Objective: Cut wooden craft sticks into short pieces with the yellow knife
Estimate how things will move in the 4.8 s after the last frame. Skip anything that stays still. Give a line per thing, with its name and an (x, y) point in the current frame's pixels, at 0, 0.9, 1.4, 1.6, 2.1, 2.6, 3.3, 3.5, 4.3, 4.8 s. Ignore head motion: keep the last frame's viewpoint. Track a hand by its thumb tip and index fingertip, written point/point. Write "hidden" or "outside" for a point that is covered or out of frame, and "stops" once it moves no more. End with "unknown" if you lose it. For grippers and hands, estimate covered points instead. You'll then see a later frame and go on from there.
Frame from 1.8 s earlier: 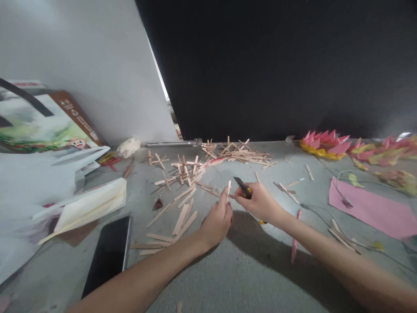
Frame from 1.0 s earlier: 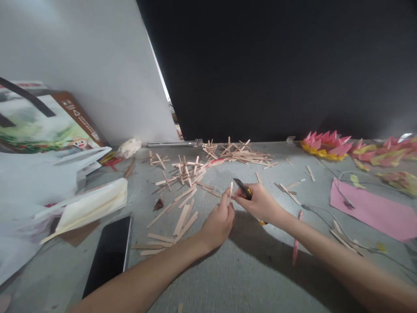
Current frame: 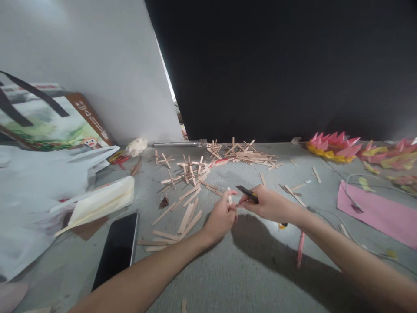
yellow and black utility knife: (255, 199) (255, 191) (256, 195) (256, 200) (252, 215) (252, 225) stops
wooden craft stick: (230, 198) (233, 192) (232, 197) (235, 190) (228, 186) (231, 188) stops
wooden craft stick: (235, 205) (232, 193) (238, 189) (240, 188) (246, 184) stops
left hand: (236, 203)/(237, 194) (239, 199)/(235, 200) (239, 198)/(235, 202) (235, 194)/(232, 199) (229, 191)/(228, 198) (232, 195)/(232, 202) (231, 196)/(230, 202) (230, 196)/(230, 203) (230, 198)/(230, 204) (229, 199)/(230, 204)
right hand: (243, 203)/(248, 213) (239, 191)/(240, 196) (238, 189)/(245, 197) (240, 187)/(242, 192) (241, 192)/(238, 197) (237, 199)/(236, 207) (235, 200)/(236, 209) (235, 201)/(236, 210) (235, 201)/(235, 209) (235, 201)/(230, 206)

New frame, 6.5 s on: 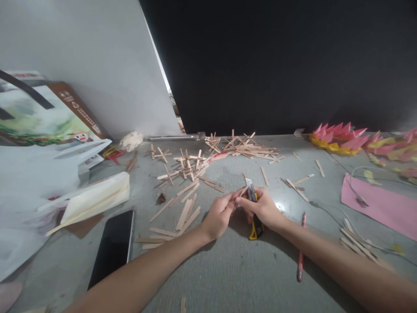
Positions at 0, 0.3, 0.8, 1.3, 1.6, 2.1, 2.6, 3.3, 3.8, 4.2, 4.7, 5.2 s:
yellow and black utility knife: (253, 209) (253, 207) (253, 217) (254, 225) (255, 225) (256, 224) (257, 224) (258, 223) (257, 225) (256, 227) (254, 228) (257, 226)
wooden craft stick: (239, 193) (242, 189) (229, 185) (229, 185) (229, 185) (231, 184) stops
left hand: (238, 197)/(243, 203) (238, 197)/(238, 210) (229, 194)/(230, 203) (230, 197)/(232, 203) (229, 197)/(231, 201) (229, 196)/(232, 200) (230, 195)/(232, 202) (231, 195)/(233, 203) (229, 197)/(232, 203) stops
right hand: (235, 199)/(236, 201) (237, 192)/(243, 200) (243, 188)/(238, 192) (235, 196)/(232, 203) (235, 195)/(234, 204) (236, 194)/(237, 204) (237, 193)/(235, 202) (238, 193)/(237, 201) (238, 194)/(236, 203) (237, 193)/(232, 201) (234, 194)/(231, 201) (235, 192)/(228, 196)

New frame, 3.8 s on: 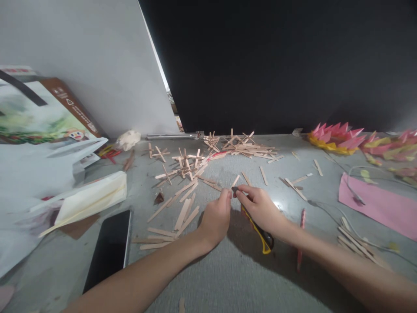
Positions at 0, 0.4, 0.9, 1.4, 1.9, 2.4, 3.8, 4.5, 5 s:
right hand: (237, 193)/(235, 202) (236, 193)/(231, 201) (233, 194)/(230, 200) (234, 191)/(227, 195) (233, 193)/(230, 198) (235, 193)/(233, 202) (234, 194)/(228, 199) stops

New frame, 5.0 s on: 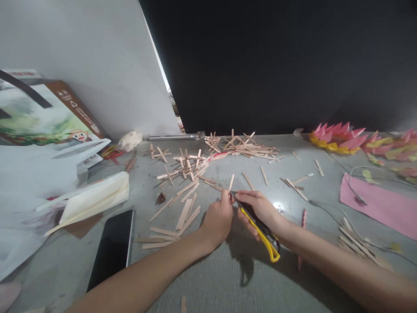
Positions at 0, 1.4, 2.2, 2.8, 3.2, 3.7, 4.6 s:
yellow and black utility knife: (258, 227) (256, 213) (253, 219) (253, 219) (252, 218) (253, 221) (259, 225)
wooden craft stick: (231, 185) (228, 184) (229, 183) (224, 180) (230, 182) (233, 183) (233, 186)
left hand: (230, 201)/(231, 204) (230, 187)/(227, 204) (233, 189)/(229, 203) (226, 186)/(228, 199) (231, 190)/(230, 203) (233, 192)/(229, 205) (230, 198)/(231, 204)
right hand: (235, 195)/(229, 199) (242, 185)/(234, 199) (236, 189)/(235, 214) (236, 194)/(239, 203) (236, 192)/(239, 205) (235, 193)/(240, 207) (234, 196)/(238, 207)

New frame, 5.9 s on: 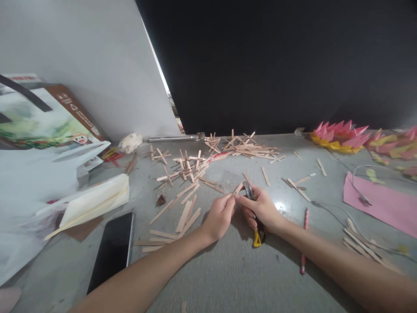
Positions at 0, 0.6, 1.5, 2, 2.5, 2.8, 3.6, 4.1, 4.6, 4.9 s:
yellow and black utility knife: (255, 214) (254, 215) (258, 192) (256, 191) (253, 190) (248, 203) (265, 186) (258, 193) (262, 191) (259, 213)
wooden craft stick: (237, 191) (238, 191) (222, 183) (222, 183) (222, 183) (221, 183) (230, 184) (234, 188) (215, 184) (223, 185)
wooden craft stick: (248, 180) (248, 180) (248, 181) (241, 186) (238, 180) (231, 190) (237, 189) (233, 194) (235, 191) (244, 185)
left hand: (236, 195)/(231, 210) (235, 195)/(238, 207) (226, 191)/(227, 183) (225, 190)/(227, 184) (225, 191)/(227, 184) (226, 191)/(225, 181) (230, 195)/(231, 182) (234, 201)/(233, 185) (221, 191)/(218, 179) (224, 191)/(225, 186)
right hand: (236, 196)/(237, 196) (238, 192)/(238, 195) (249, 186)/(250, 185) (258, 189)/(256, 190) (251, 189)/(249, 187) (249, 201)/(237, 195) (245, 189)/(250, 199) (240, 192)/(245, 202) (242, 192)/(249, 200) (251, 189)/(254, 191)

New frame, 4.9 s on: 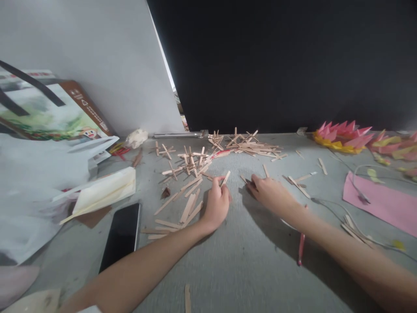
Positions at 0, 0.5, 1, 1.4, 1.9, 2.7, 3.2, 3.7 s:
yellow and black utility knife: (258, 207) (251, 249) (241, 306) (237, 307) (237, 305) (255, 295) (261, 227) (258, 203)
wooden craft stick: (225, 180) (225, 178) (258, 210) (261, 214) (261, 216) (250, 201) (247, 194) (238, 191)
long wooden craft stick: (188, 300) outside (201, 307) (200, 307) (201, 303) (201, 297) stops
left hand: (225, 186)/(227, 181) (224, 182)/(226, 179) (255, 210)/(254, 207) (258, 214)/(256, 210) (259, 217)/(262, 217) (250, 198)/(256, 196) (241, 192)/(244, 194) (232, 187)/(233, 191)
right hand: (252, 185)/(254, 187) (209, 305)/(202, 288) outside/(199, 312) outside/(198, 312) outside/(198, 312) (237, 291)/(228, 276) (246, 224)/(241, 215) (250, 205)/(252, 190)

